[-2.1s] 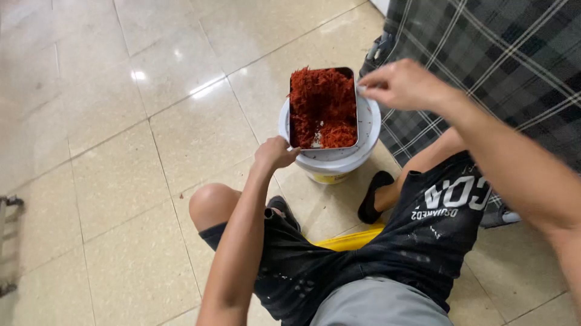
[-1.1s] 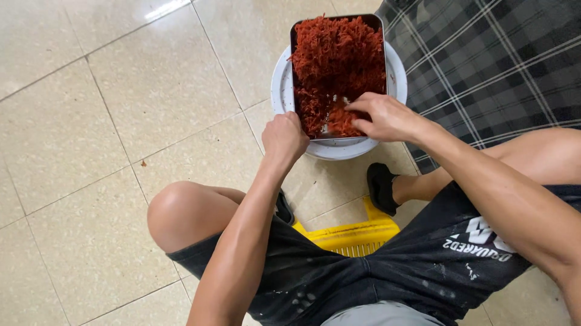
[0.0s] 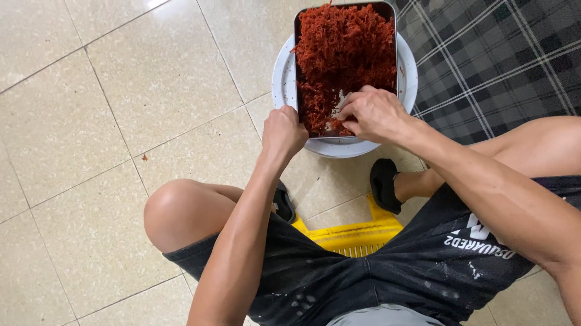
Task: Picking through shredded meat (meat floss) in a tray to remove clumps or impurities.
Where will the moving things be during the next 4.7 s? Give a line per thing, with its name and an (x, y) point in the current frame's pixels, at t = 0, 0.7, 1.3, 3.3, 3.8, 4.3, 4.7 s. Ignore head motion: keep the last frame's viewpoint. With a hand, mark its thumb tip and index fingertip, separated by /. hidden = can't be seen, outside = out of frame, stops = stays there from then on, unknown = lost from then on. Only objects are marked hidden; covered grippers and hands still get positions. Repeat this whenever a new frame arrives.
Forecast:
yellow plastic bag of meat floss: hidden hidden hidden hidden hidden outside (223, 134)
handful of red meat floss: (345, 127) (358, 115) stops
right hand: (346, 125)/(343, 117) (373, 86)/(374, 68) (387, 104)/(366, 97) unknown

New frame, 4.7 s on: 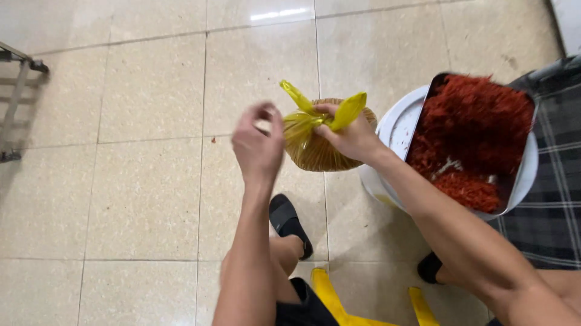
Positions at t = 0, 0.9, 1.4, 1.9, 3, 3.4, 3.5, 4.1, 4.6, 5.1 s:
yellow plastic bag of meat floss: (327, 136) (339, 169) (326, 165) (329, 169) (321, 163) (320, 166) (328, 166) (334, 171) stops
handful of red meat floss: (467, 191) (467, 191) (467, 191) (467, 191) (467, 191) (467, 191) (467, 191) (467, 191) (475, 171) (469, 169)
left hand: (270, 112)/(265, 105) (328, 171)/(327, 163) (321, 172)/(319, 158) (319, 162)/(318, 155) (286, 147)/(285, 146) (296, 147)/(298, 152) (302, 150)/(304, 160) (317, 147)/(312, 152) (323, 152)/(314, 153) (325, 151)/(318, 155)
right hand: (318, 128)/(315, 109) (349, 163)/(343, 139) (333, 166)/(321, 143) (336, 163)/(331, 152) (350, 160)/(350, 159) (348, 167)/(346, 155) (330, 163)/(326, 155) (354, 207)/(356, 189) (457, 178)/(485, 150) (451, 181)/(473, 151)

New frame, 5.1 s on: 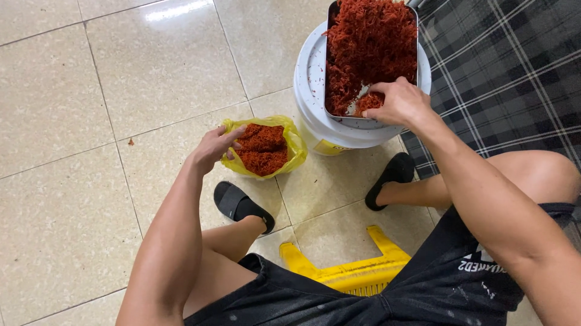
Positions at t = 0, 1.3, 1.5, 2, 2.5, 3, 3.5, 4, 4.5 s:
yellow plastic bag of meat floss: (264, 148) (263, 145) (261, 147) (263, 150) (258, 148) (269, 147) (253, 148) (263, 142) (336, 202)
handful of red meat floss: (370, 103) (391, 72) (374, 60) (250, 146) (249, 148) hidden hidden hidden hidden
left hand: (245, 129)/(241, 136) (239, 121)/(230, 125) (234, 116)/(226, 124) (225, 116)/(223, 121) (238, 130)/(220, 120) (232, 151)/(229, 153) (226, 134)/(232, 122) (226, 100)/(214, 107) (321, 120)/(312, 97)
right hand: (363, 120)/(372, 89) (388, 72)/(383, 53) (371, 63)/(364, 41) (258, 152)/(252, 138) (261, 149)/(255, 141) (300, 172)/(308, 144) (277, 145)/(273, 141) (277, 146)/(280, 147) (333, 85)/(309, 92)

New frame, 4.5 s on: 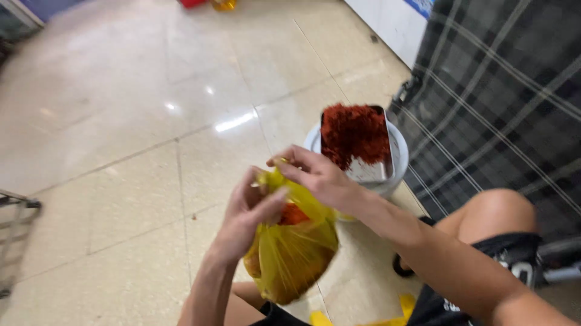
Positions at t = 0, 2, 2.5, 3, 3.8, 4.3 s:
yellow plastic bag of meat floss: (290, 243) hidden outside hidden hidden hidden

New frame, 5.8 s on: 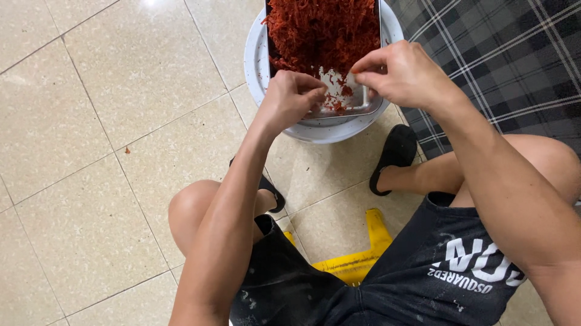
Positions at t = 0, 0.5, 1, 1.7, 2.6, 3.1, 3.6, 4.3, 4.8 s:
small clump of red meat floss: (352, 72) (338, 95) hidden hidden hidden hidden hidden hidden hidden
small clump of red meat floss: hidden hidden hidden (334, 84) (339, 77) (339, 78) (347, 67) (337, 70) (339, 69)
left hand: (327, 92)/(326, 88) (326, 96)/(327, 90) (304, 79)/(307, 75) (305, 75)/(307, 69) (329, 81)/(331, 79) (334, 86)/(335, 81) (307, 80)/(308, 75) (328, 78)/(329, 69) (324, 74)/(328, 68)
right hand: (359, 76)/(354, 72) (347, 96)/(350, 92) (356, 104)/(345, 104) (341, 81)/(338, 74) (349, 76)/(341, 52) (348, 81)/(338, 51) (358, 68)/(347, 36) (351, 75)/(339, 33) (357, 72)/(348, 61)

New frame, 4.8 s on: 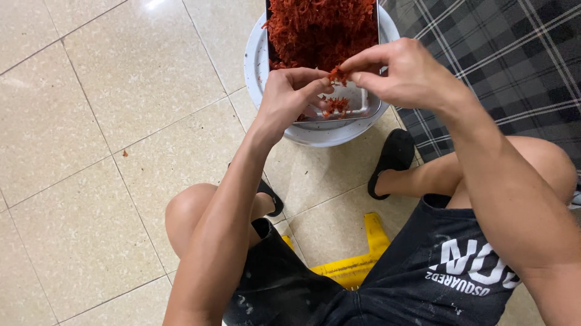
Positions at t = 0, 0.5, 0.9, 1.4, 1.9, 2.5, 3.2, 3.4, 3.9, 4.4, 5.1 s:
left hand: (324, 80)/(328, 75) (329, 79)/(333, 77) (326, 81)/(330, 76) (321, 80)/(325, 78) (318, 83)/(324, 80) (340, 94)/(333, 63) (332, 85)/(339, 82) (332, 80)/(338, 81) (331, 82)/(336, 83) (318, 73)/(325, 73) (329, 80)/(332, 78)
right hand: (355, 79)/(347, 68) (344, 80)/(343, 71) (344, 78)/(343, 72) (354, 76)/(350, 69) (354, 76)/(354, 70) (354, 84)/(347, 74) (352, 78)/(357, 76) (348, 79)/(345, 72) (344, 83)/(342, 77) (350, 74)/(348, 68) (338, 81)/(337, 75)

